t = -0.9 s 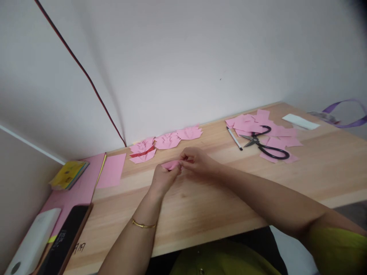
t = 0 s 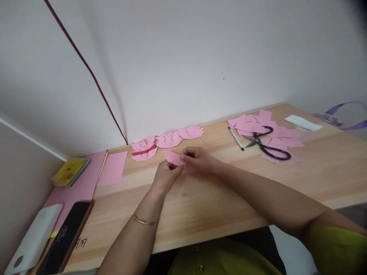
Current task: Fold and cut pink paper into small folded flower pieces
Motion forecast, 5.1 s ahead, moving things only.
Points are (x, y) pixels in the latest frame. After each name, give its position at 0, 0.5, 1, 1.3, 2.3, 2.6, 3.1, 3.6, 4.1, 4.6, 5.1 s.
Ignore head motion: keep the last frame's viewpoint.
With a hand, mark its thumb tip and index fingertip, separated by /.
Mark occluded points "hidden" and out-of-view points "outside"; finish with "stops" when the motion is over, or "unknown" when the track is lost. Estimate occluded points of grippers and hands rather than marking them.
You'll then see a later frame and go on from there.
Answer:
left hand: (185, 165)/(181, 169) (178, 159)/(176, 165) unknown

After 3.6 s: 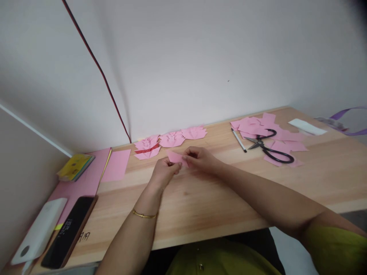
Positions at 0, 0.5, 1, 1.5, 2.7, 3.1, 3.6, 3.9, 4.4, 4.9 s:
folded pink paper piece: (177, 158) (175, 154) (175, 152) (178, 153) (179, 151) (178, 149) (179, 149) (182, 153) stops
left hand: (183, 164)/(179, 168) (180, 160)/(178, 163) (177, 156)/(175, 158) (180, 157)/(178, 159) (174, 153)/(178, 157) (175, 154)/(176, 157) (168, 153)/(167, 157) (174, 158)/(177, 156) (181, 165)/(184, 163) (181, 166)/(184, 163)
right hand: (183, 157)/(186, 161) (185, 152)/(186, 155) (182, 160)/(184, 163) (181, 159)/(186, 165) (183, 154)/(189, 163) (184, 153)/(189, 158) (188, 150)/(188, 152) (188, 154)/(193, 158) (193, 152)/(187, 153) (188, 160)/(184, 161)

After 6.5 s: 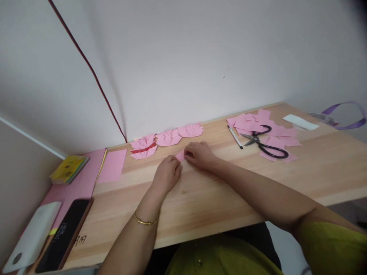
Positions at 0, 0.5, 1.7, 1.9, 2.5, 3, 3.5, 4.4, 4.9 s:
folded pink paper piece: (181, 156) (180, 155) (180, 157) (180, 155) (181, 156) (178, 159) (175, 152) (174, 153) (170, 154)
left hand: (180, 166)/(183, 167) (178, 165)/(182, 165) (176, 165)/(177, 164) (183, 171)/(186, 168) (179, 167)/(180, 166) (174, 165)/(171, 164) (171, 154)/(168, 151) (172, 153)/(170, 155) (170, 155)/(170, 154)
right hand: (187, 156)/(187, 156) (186, 156)/(187, 156) (188, 153)/(188, 155) (186, 157)/(187, 155) (189, 152)/(185, 147) (186, 159)/(183, 153) (183, 155)/(184, 152) (183, 154)/(182, 144) (180, 150)/(177, 149)

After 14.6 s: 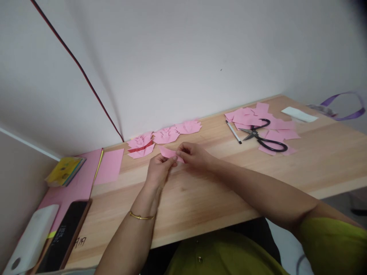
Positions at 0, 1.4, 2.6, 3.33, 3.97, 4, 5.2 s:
folded pink paper piece: (171, 155) (171, 152) (181, 161) (182, 161) (183, 159) (184, 159) (180, 156)
left hand: (176, 157)/(175, 156) (184, 160)/(183, 164) (179, 162)/(183, 161) (180, 162)/(183, 164) (177, 162)/(182, 162) (176, 162)/(182, 162) (179, 165)/(183, 166)
right hand: (178, 154)/(180, 157) (178, 152)/(180, 155) (182, 157)/(183, 157) (185, 160)/(185, 161) (191, 159)/(190, 159) (191, 159)/(190, 160) (184, 157)/(187, 156)

